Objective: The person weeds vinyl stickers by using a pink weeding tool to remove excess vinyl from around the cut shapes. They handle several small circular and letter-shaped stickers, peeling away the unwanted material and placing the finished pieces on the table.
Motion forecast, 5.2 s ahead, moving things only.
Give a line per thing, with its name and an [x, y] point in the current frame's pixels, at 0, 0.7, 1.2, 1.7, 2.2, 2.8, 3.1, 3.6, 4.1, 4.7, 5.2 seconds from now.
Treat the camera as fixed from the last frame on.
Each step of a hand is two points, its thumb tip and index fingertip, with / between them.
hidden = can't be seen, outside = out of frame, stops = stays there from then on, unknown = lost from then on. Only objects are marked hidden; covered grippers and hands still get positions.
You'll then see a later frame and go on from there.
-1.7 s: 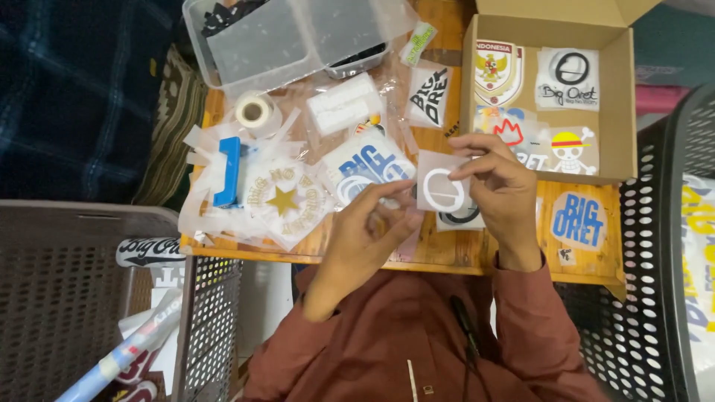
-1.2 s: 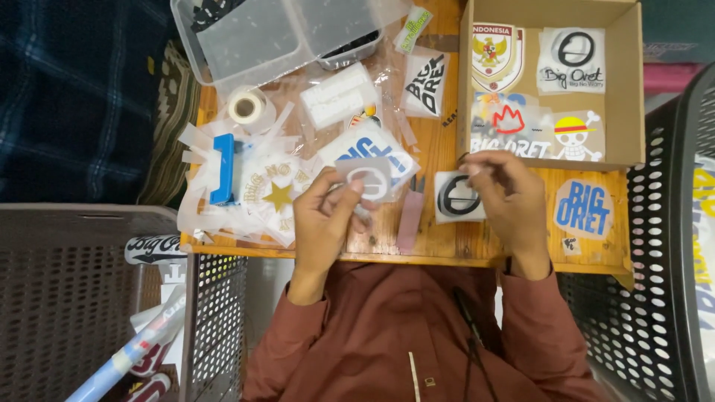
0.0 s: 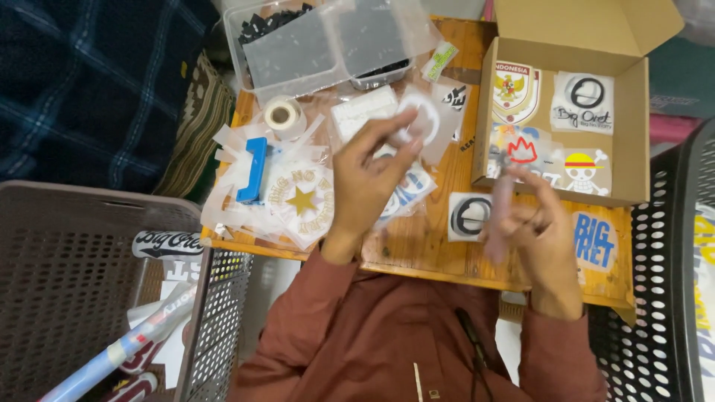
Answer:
white circle logo sticker on translucent backing: [419, 121] [463, 41] [471, 53] [471, 56] [471, 60] [474, 66] [474, 66] [472, 71] [472, 73] [473, 75] [477, 79]
pink snips with black blades: [499, 210] [509, 77] [489, 84] [488, 83] [485, 85] [488, 90] [489, 87] [487, 86] [488, 86] [491, 88] [494, 86]
left hand: [422, 144]/[413, 111] [474, 58]/[469, 29] [485, 69]/[479, 33] [487, 71]/[483, 37] [485, 71]/[482, 36] [487, 80]/[488, 47] [490, 83]/[489, 39] [480, 63]/[482, 57] [481, 64]/[484, 60] [484, 66]/[488, 62] [489, 72]/[491, 67]
right hand: [501, 226]/[513, 170] [516, 85]/[481, 83] [505, 90]/[472, 96] [506, 90]/[475, 96] [505, 90]/[476, 100] [507, 91]/[483, 103] [508, 91]/[487, 107] [506, 90]/[484, 108] [506, 88]/[485, 106] [509, 90]/[487, 104] [513, 88]/[487, 97]

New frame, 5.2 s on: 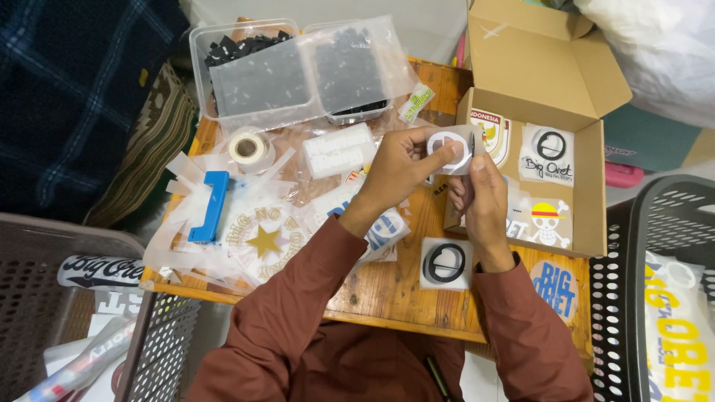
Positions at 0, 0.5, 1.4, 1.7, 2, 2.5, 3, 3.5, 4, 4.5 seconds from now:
white circle logo sticker on translucent backing: [449, 151] [450, 155] [431, 138] [436, 145] [444, 157] [452, 161] [459, 176] [449, 162] [454, 183] [465, 190]
pink snips with black blades: [468, 179] [470, 178] [479, 176] [488, 185] [480, 180] [483, 183] [490, 190] [502, 176] [492, 186] [503, 188]
left hand: [461, 147]/[462, 140] [462, 150]/[466, 146] [439, 133]/[436, 128] [444, 139]/[440, 135] [451, 148]/[449, 147] [458, 154]/[456, 153] [464, 169]/[463, 167] [448, 154]/[448, 104] [461, 181]/[474, 154] [465, 181]/[481, 163]
right hand: [481, 159]/[456, 162] [484, 160]/[459, 171] [493, 158]/[464, 167] [497, 169]/[466, 176] [483, 163]/[463, 182] [486, 160]/[470, 195] [484, 158]/[475, 187] [511, 166]/[498, 166] [498, 177]/[487, 186] [503, 183]/[500, 185]

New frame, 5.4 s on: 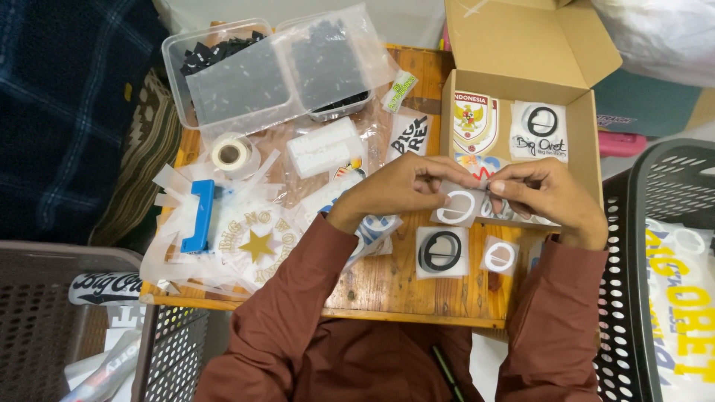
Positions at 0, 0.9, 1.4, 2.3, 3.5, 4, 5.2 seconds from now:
white circle logo sticker on translucent backing: [456, 207] [457, 209] [461, 214] [458, 208] [457, 205] [457, 194] [379, 221]
pink snips with black blades: [495, 191] [498, 197] [499, 196] [487, 192] [490, 183] [522, 153] [508, 157]
thin translucent backing strip: hidden hidden hidden hidden hidden [485, 161] [448, 172]
left hand: [455, 203]/[477, 187] [449, 208]/[482, 190] [456, 209]/[481, 192] [452, 205]/[480, 187] [453, 200]/[479, 179] [453, 195]/[477, 166] [387, 218]/[390, 212]
right hand: [492, 188]/[487, 200] [489, 210]/[479, 192] [495, 200]/[482, 196] [478, 195]/[469, 203] [485, 190]/[476, 196] [479, 165]/[504, 150] [470, 167]/[499, 159]

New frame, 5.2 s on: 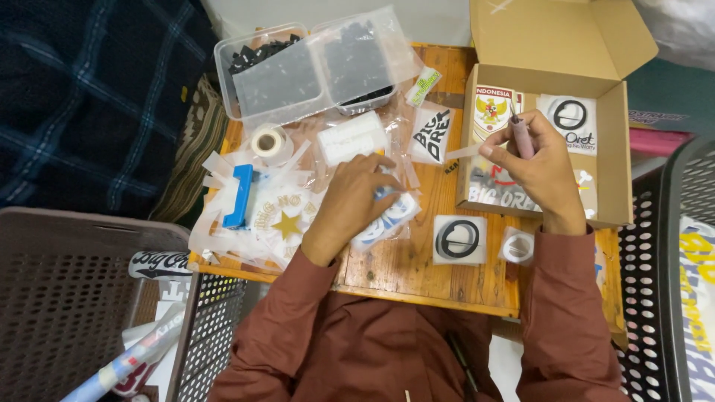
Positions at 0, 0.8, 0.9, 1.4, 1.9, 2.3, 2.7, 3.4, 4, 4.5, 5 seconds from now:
pink snips with black blades: [522, 137] [477, 145] [475, 145] [476, 144] [479, 143] stops
thin translucent backing strip: [461, 153] [300, 188] [278, 185] [284, 171] hidden hidden hidden hidden hidden hidden hidden
left hand: [401, 198]/[404, 192] [308, 190]/[309, 181] [269, 191]/[268, 188] [278, 172]/[288, 170] [286, 161]/[295, 163] [272, 162]/[277, 176] [364, 203]/[361, 194] [275, 168]/[285, 183] [307, 238]/[278, 204] [309, 246]/[285, 219] [357, 256]/[328, 207]
right hand: [483, 148]/[513, 140] [448, 158]/[467, 145] [447, 157]/[464, 145] [450, 153]/[468, 143] [456, 152]/[472, 143] [458, 150]/[475, 142] stops

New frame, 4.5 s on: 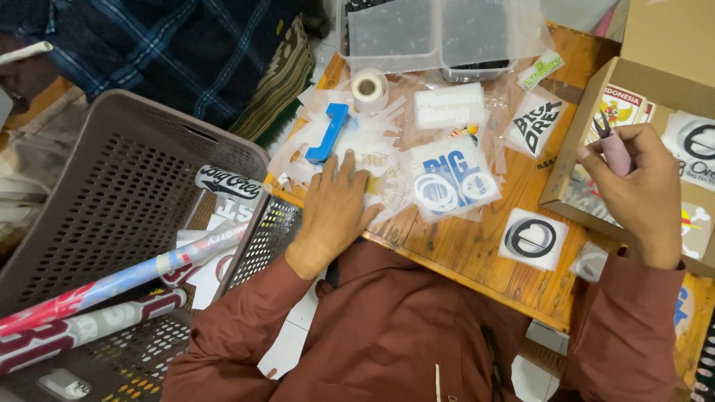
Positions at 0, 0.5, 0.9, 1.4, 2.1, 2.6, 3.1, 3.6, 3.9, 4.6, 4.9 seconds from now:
white circle logo sticker on translucent backing: [477, 184] [477, 184] [477, 184] [476, 192] [475, 204] [495, 172] [522, 172] [538, 176] [552, 188] [616, 254] [605, 266]
pink snips with black blades: [614, 151] [614, 152] [617, 154] [620, 155] [622, 155] [621, 156] [606, 164] [626, 170] [655, 212] outside [699, 295]
left hand: [378, 208]/[362, 175] [429, 232]/[414, 174] [481, 212]/[485, 184] [479, 204]/[473, 216] [479, 221]/[478, 220] [496, 168]/[500, 145] [528, 169]/[525, 145] [537, 182]/[534, 169] [559, 190]/[559, 200] [594, 271]/[616, 261] [582, 273]/[594, 267]
right hand: [583, 150]/[605, 148] [582, 150]/[606, 148] [586, 153]/[609, 151] [591, 154]/[614, 150] [592, 153]/[615, 153] [589, 155]/[613, 153] [552, 169]/[582, 150] [574, 169]/[606, 158] [597, 204]/[630, 206] [652, 260]/[702, 272] [642, 274]/[682, 279]

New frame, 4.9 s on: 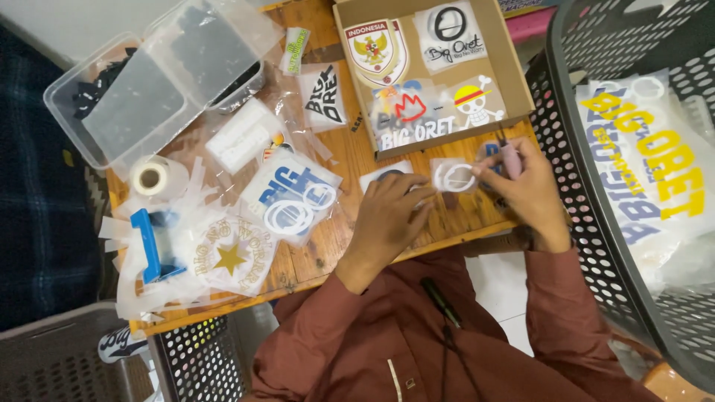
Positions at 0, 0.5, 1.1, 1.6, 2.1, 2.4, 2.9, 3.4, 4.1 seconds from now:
pink snips with black blades: [511, 159] [483, 160] [521, 162] [527, 175] [451, 199] [389, 207] [390, 195] [397, 204] [388, 186]
white circle logo sticker on translucent backing: [320, 195] [320, 195] [320, 195] [320, 195] [320, 195] [320, 195] [312, 212] [296, 184] [326, 188]
left hand: [430, 206]/[433, 195] [437, 197]/[435, 186] [445, 197]/[443, 186] [445, 199]/[442, 187] [336, 233]/[323, 208] [324, 234]/[297, 203] [318, 226]/[318, 221] [268, 198]/[275, 197] [325, 199]/[322, 195]
right hand: [470, 171]/[494, 155] [463, 169]/[485, 154] [492, 160]/[517, 157] [499, 181]/[527, 168] [436, 209]/[456, 181] [377, 216]/[391, 207] [375, 199]/[394, 193] [369, 202]/[384, 204] [353, 191]/[375, 184]

